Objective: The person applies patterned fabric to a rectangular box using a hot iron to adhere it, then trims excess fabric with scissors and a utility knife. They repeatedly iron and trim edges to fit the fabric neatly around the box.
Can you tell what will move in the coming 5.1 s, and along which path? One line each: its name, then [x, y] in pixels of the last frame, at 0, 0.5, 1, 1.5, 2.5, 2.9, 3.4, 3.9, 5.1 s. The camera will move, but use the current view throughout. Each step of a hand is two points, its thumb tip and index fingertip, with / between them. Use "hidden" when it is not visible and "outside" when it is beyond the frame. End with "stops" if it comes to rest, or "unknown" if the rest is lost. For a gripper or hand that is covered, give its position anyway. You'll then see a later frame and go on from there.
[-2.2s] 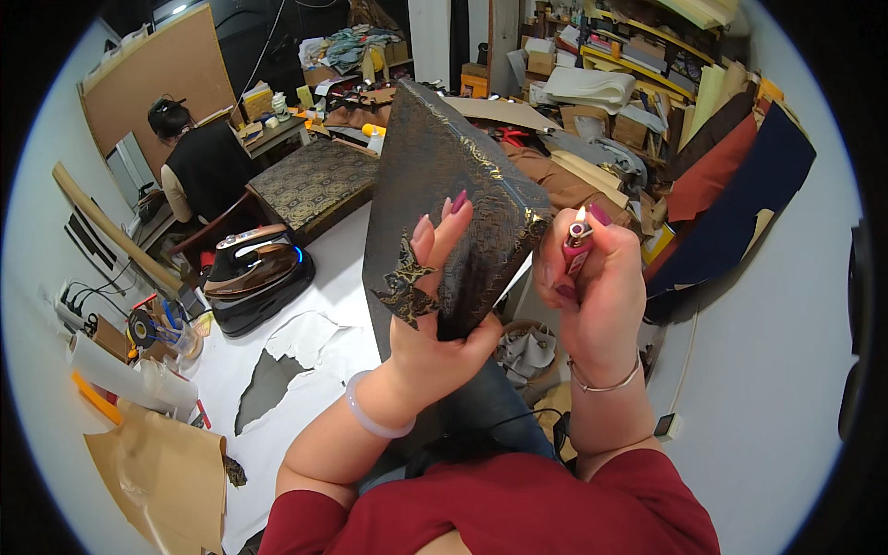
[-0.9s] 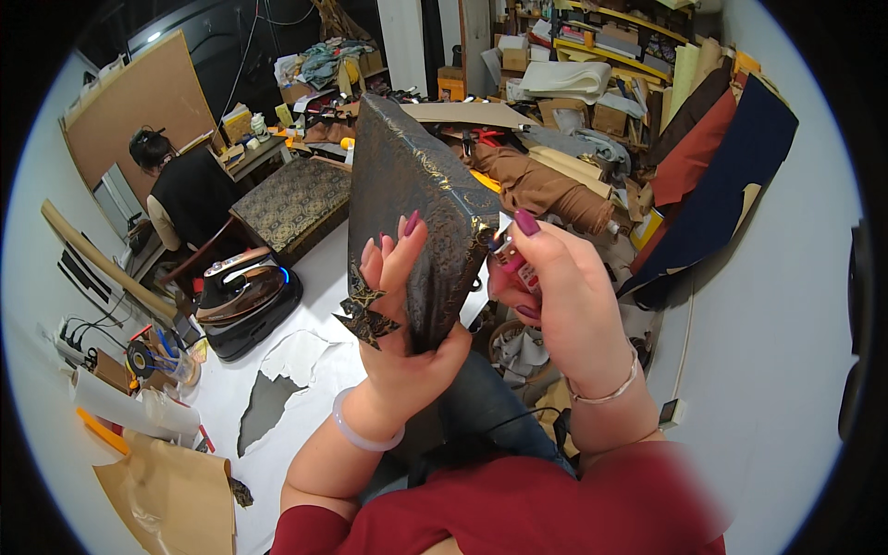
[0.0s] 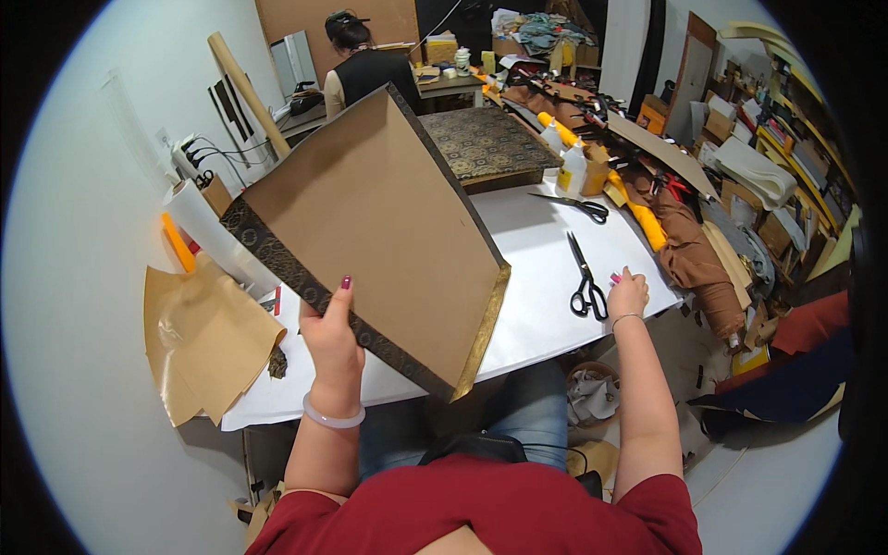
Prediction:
rectangular box panel covered in patterned fabric: [375, 236] [364, 286] [421, 338] [441, 337] [397, 335] [397, 335] [397, 335] [397, 335] [437, 345]
black and gold fabric scrap: hidden hidden hidden hidden [392, 419] [402, 404] [354, 382] [282, 359] [278, 358]
left hand: [343, 283]/[333, 264] [283, 321]/[289, 305] [371, 368]/[379, 356] [387, 399]/[400, 384] [394, 438]/[404, 417] [386, 414]/[380, 380] [341, 395]/[334, 388] [280, 365]/[270, 375] [451, 407]/[459, 396]
right hand: [621, 282]/[630, 268] [559, 290]/[508, 297] [572, 317]/[538, 322] [582, 301]/[552, 305] [408, 409]/[400, 400] [394, 395]/[389, 390] [372, 373]/[363, 353] [458, 326]/[465, 287] [590, 362]/[579, 366]

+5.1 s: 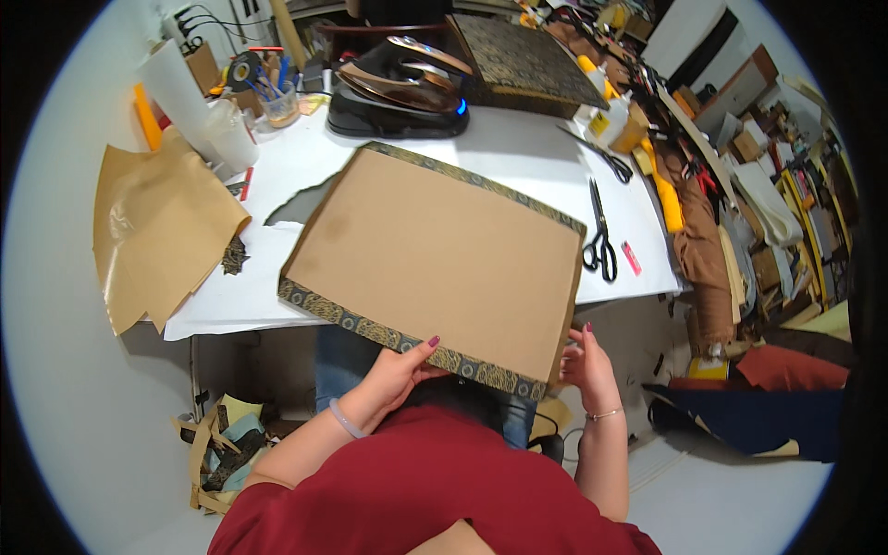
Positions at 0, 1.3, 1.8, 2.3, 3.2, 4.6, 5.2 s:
rectangular box panel covered in patterned fabric: [437, 264] [448, 279] [478, 307] [478, 307] [446, 305] [510, 294] [497, 295]
black and copper cordless iron: [405, 76] [684, 320] [584, 365] [582, 360] [581, 340] [620, 376] [619, 382]
left hand: [433, 339]/[441, 326] [474, 352]/[484, 345] [468, 366]/[479, 360] [473, 368]/[482, 363] [480, 371]/[492, 374] [481, 345]/[500, 350] [498, 353]/[512, 357]
right hand: [589, 323]/[573, 322] [731, 335]/[713, 311] [621, 365]/[602, 369] [614, 356]/[600, 364] [604, 323]/[626, 319] [658, 380]/[645, 376] [652, 370]/[652, 373]

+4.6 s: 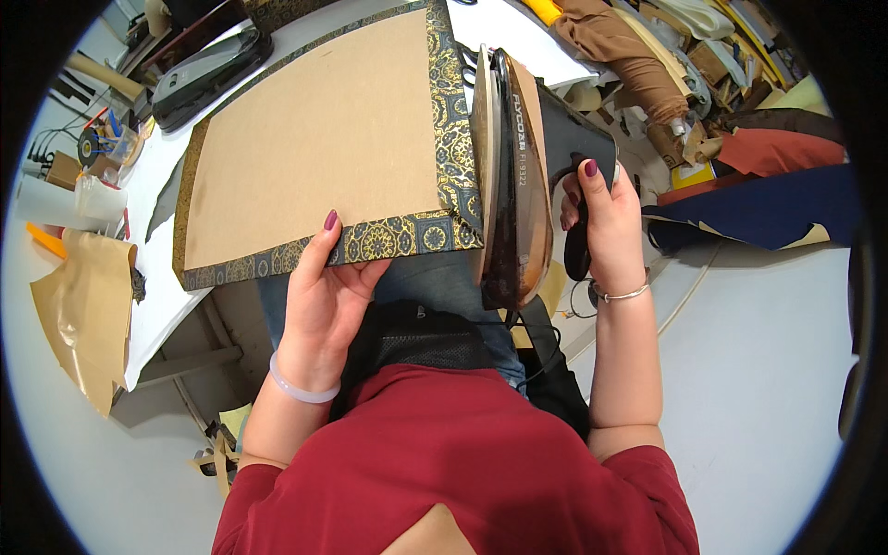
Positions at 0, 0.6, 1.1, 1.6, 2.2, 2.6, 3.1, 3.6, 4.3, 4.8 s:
rectangular box panel covered in patterned fabric: [326, 153] [327, 163] [326, 180] [325, 188] [330, 188] [339, 168] [356, 148] [366, 153] [375, 171] [378, 170]
black and copper cordless iron: [534, 178] [543, 187] [517, 202] [458, 194] [564, 123] [632, 177] [621, 188] [587, 192] [536, 189] [524, 194]
left hand: [323, 222]/[348, 216] [361, 223]/[383, 219] [383, 231]/[404, 230] [385, 236]/[407, 228] [352, 271]/[367, 255] [314, 249]/[323, 233] [364, 225]/[379, 220] [420, 100]/[426, 78] [447, 110]/[458, 82] [430, 107]/[447, 83]
right hand: [587, 157]/[577, 166] [575, 151]/[584, 159] [533, 169]/[571, 166] [463, 166]/[511, 148] [599, 99]/[618, 109] [676, 174]/[671, 191] [664, 189]/[657, 203] [636, 194]/[622, 209] [576, 189]/[564, 204] [563, 187]/[548, 199]

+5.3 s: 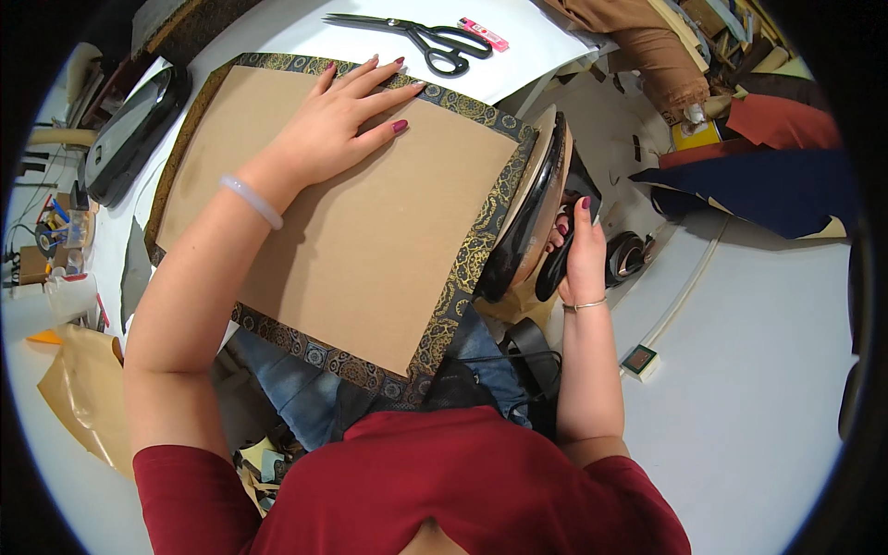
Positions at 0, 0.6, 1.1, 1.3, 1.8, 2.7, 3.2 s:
rectangular box panel covered in patterned fabric: [347, 215] [332, 219] [329, 211] [325, 211] [331, 208] [341, 214] [324, 212]
black and copper cordless iron: [541, 205] [576, 197] [564, 181] [555, 172] [593, 208] [547, 234] [540, 239]
left hand: [397, 122]/[418, 86] [384, 109]/[409, 77] [378, 100]/[405, 67] [379, 99]/[404, 65] [353, 144]/[369, 98] [347, 143]/[362, 99] [352, 138]/[367, 96]
right hand: [585, 197]/[571, 211] [611, 164]/[626, 173] [578, 112]/[625, 108] [569, 98]/[618, 97] [635, 196]/[644, 187] [595, 226]/[594, 220] [563, 172]/[607, 159]

